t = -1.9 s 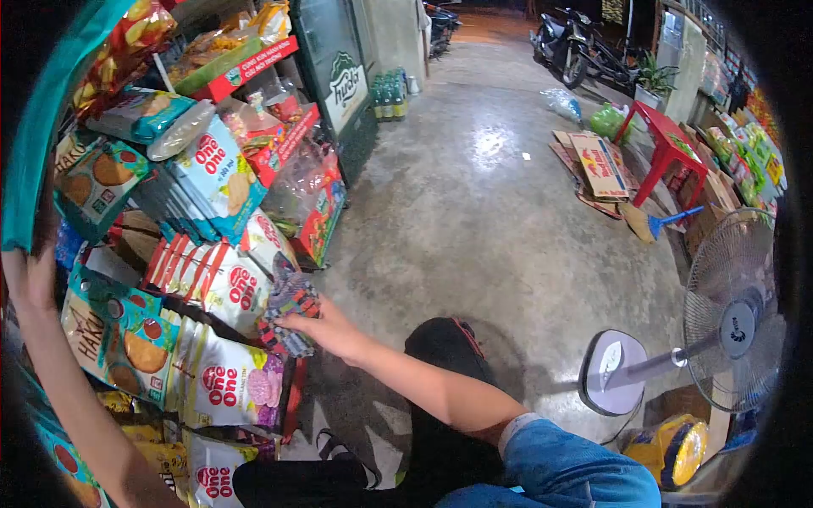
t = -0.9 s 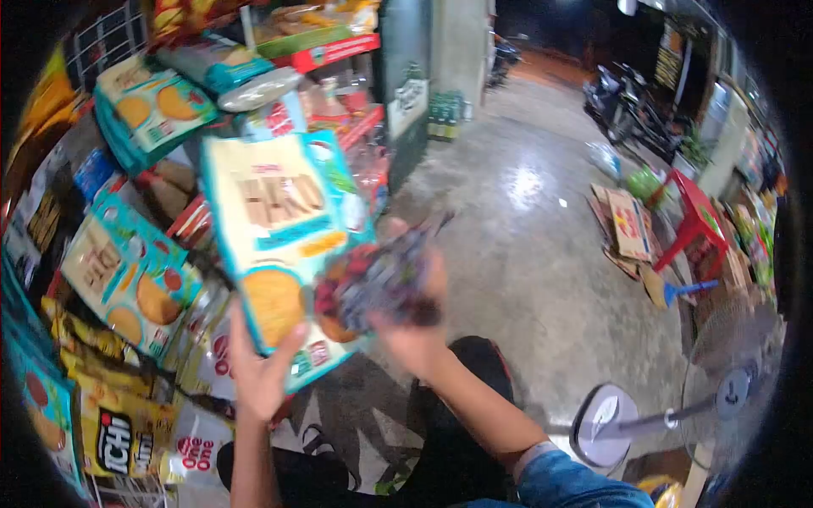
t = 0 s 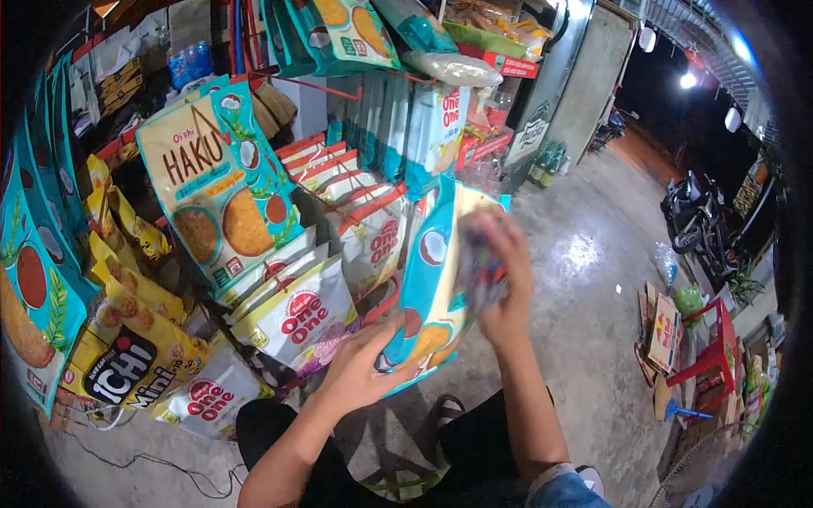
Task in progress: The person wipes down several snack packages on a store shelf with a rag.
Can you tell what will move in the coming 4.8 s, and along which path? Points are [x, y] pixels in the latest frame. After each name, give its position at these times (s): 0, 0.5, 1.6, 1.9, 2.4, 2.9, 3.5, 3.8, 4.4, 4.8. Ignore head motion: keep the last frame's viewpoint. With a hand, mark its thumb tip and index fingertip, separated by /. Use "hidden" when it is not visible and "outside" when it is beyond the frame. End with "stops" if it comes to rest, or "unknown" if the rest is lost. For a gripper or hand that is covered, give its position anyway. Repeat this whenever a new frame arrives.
dark multicolored rag: [480, 264] [513, 272] [516, 262] [486, 286] [436, 305] [491, 284] [471, 312] [401, 369] [502, 464] [444, 327]
teal and cream Haku snack bag: [438, 282] [453, 284] [443, 326] [417, 308] [422, 338] [422, 325] [418, 285] [401, 303] [409, 323] [406, 357]
left hand: [417, 364]/[404, 315] [412, 362]/[422, 316] [424, 293]/[408, 296] [424, 284]/[413, 286] [420, 282]/[416, 288] [412, 281]/[408, 296] [405, 275]/[380, 288] [375, 271]/[377, 266] [402, 287]/[411, 284] [414, 303]/[416, 315]
right hand: [486, 265]/[488, 219] [469, 276]/[489, 248] [498, 273]/[503, 253] [484, 299]/[505, 253] [425, 320]/[432, 277] [490, 273]/[489, 258] [453, 319]/[474, 294] [406, 364]/[408, 343] [487, 499]/[461, 437] [458, 316]/[469, 292]

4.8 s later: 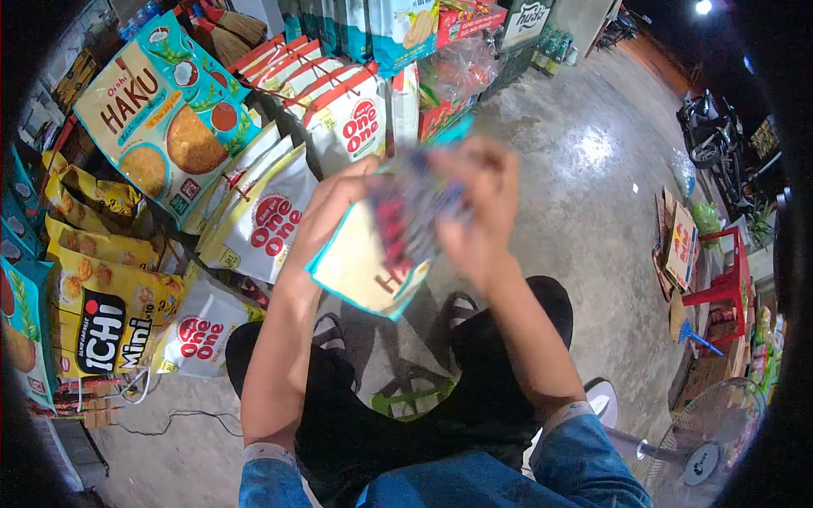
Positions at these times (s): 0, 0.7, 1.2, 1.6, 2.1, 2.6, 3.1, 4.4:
dark multicolored rag: [413, 210] [475, 203] [457, 201] [383, 245] [405, 258] [395, 233] [286, 18] hidden
teal and cream Haku snack bag: [368, 254] [348, 246] [364, 193] [306, 169] [367, 208] [262, 256] [136, 320] [192, 192]
left hand: [368, 181]/[377, 197] [329, 167]/[351, 161] [221, 151]/[245, 152] [343, 187]/[351, 175] [341, 210]/[360, 209] [310, 154]/[349, 185] [58, 179]/[67, 156] [94, 89]/[97, 103]
right hand: [432, 195]/[439, 159] [472, 160]/[459, 154] [457, 164]/[461, 146] [390, 249]/[399, 218] [405, 230]/[406, 201] [381, 231]/[372, 159] [182, 84]/[230, 62] [186, 26]/[201, 46]

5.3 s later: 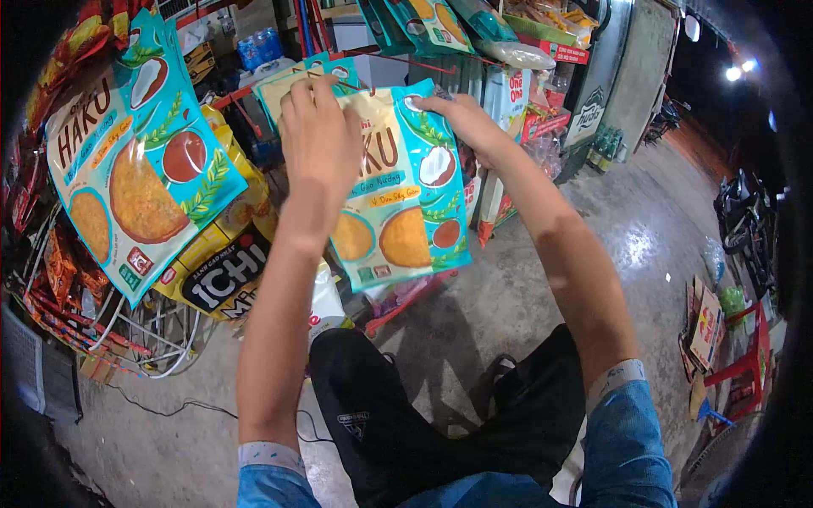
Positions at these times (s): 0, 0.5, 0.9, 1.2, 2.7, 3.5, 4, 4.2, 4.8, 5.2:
dark multicolored rag: [442, 97] [398, 83] [421, 163] [412, 179] [539, 99] [562, 75] [577, 59] [628, 64] [607, 161] [571, 250]
teal and cream Haku snack bag: [396, 188] [351, 155] [330, 136] [324, 131] [326, 141] stops
teal and cream Haku snack bag: [434, 23] [434, 23] [434, 23] [434, 23] [489, 2] [477, 3] outside [561, 15] [540, 84] [516, 151]
left hand: [354, 106]/[331, 82] [385, 206]/[383, 157] [364, 174]/[364, 133] [362, 190]/[365, 146] [459, 180]/[456, 180] [461, 201]/[460, 199] [444, 212]/[445, 213] [476, 191]/[476, 192] unknown
right hand: [416, 101]/[413, 115] [378, 82]/[398, 78] [404, 129]/[413, 115] [392, 152]/[402, 137] [533, 48]/[537, 40] [482, 50]/[481, 40] [582, 3]/outside [638, 9]/[641, 5] unknown

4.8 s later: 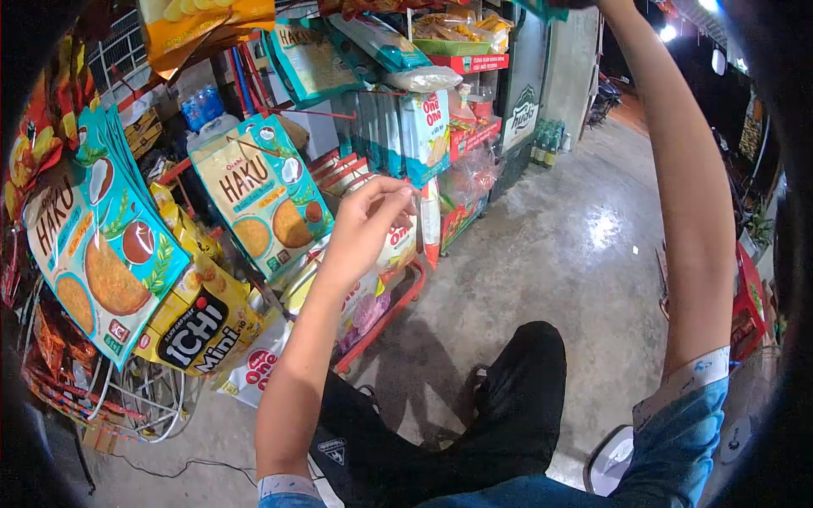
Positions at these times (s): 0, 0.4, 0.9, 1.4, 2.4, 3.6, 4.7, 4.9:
dark multicolored rag: [498, 170] [472, 264] [507, 202] [512, 227] [497, 225] [466, 240] [462, 224] [443, 269]
teal and cream Haku snack bag: [418, 118] [401, 187] [471, 250] [466, 237] [455, 262] [455, 280] [445, 276] [430, 240]

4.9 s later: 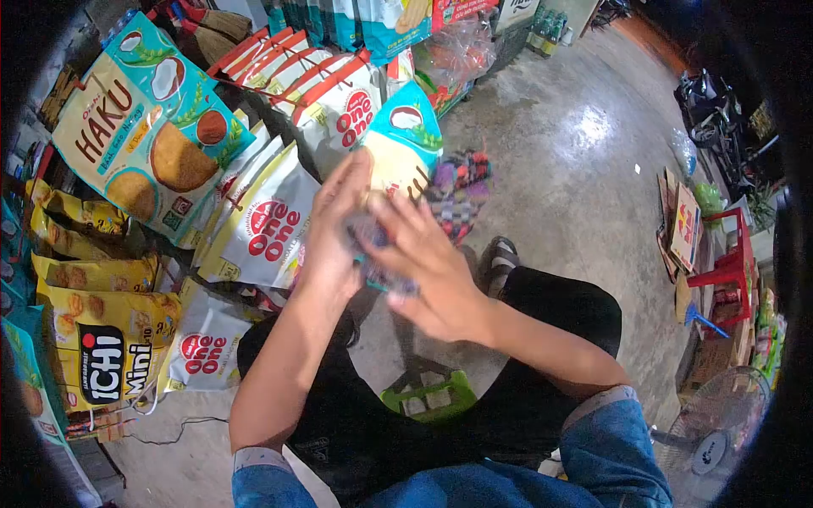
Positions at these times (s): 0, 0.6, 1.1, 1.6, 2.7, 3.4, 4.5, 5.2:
dark multicolored rag: [426, 216] [520, 178] [514, 188] [413, 280] [402, 180] [484, 129] [474, 125] [397, 261]
teal and cream Haku snack bag: [400, 159] [434, 214] [420, 209] [390, 190] [350, 226] [399, 222] [386, 231] [342, 168]
left hand: [361, 152]/[386, 148] [401, 164]/[426, 166] [379, 160]/[369, 147] [381, 160]/[400, 167] [356, 153]/[382, 124] [385, 172]/[395, 144] [346, 158]/[390, 143] [293, 133]/[290, 103]
right hand: [383, 290]/[369, 239] [522, 132]/[503, 137] [474, 191]/[485, 176] [412, 271]/[408, 251] [392, 247]/[399, 196] [436, 193]/[438, 152] [492, 172]/[478, 134] [408, 302]/[391, 287]

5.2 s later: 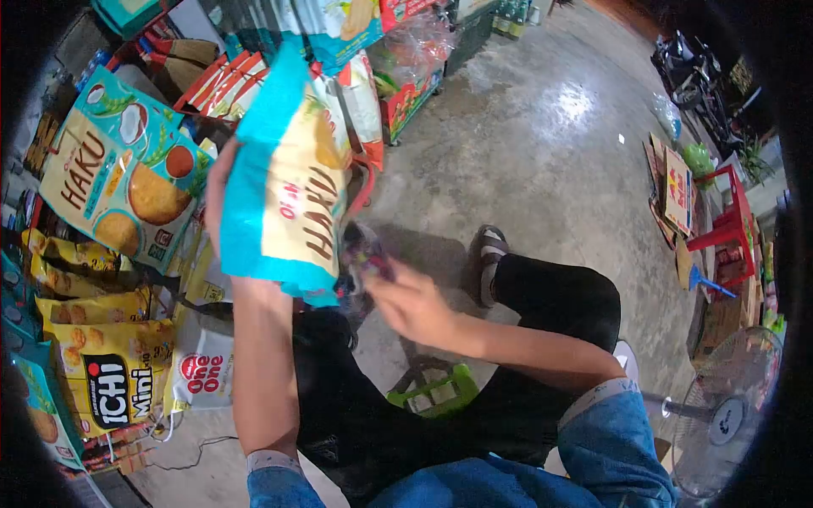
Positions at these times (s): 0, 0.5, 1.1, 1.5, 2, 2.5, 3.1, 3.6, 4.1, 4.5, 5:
dark multicolored rag: [363, 264] [434, 157] [342, 181] [388, 121] [388, 137] [376, 192] [469, 130] [341, 183] [384, 134] hidden [95, 43]
teal and cream Haku snack bag: [290, 184] [301, 174] [363, 185] [350, 205] [345, 213] [342, 196] [389, 228] [395, 147] [293, 305] [118, 255] [109, 216]
left hand: [238, 161]/[236, 132] [233, 147]/[259, 115] [284, 163]/[319, 138] [308, 158]/[341, 135] [327, 161]/[349, 139] [309, 136]/[317, 153] [352, 203]/[350, 198] [339, 178]/[348, 165] [242, 254]/[252, 250] [41, 251]/[52, 243] [30, 212]/[30, 209]
right hand: [381, 303]/[360, 291] [460, 149]/[465, 102] [354, 218]/[332, 207] [377, 167]/[376, 136] [387, 168]/[384, 111] [369, 209]/[357, 160] [457, 131]/[456, 115] [371, 204]/[325, 162] [320, 148]/[324, 134] [56, 108]/[94, 78] [76, 89]/[101, 81]

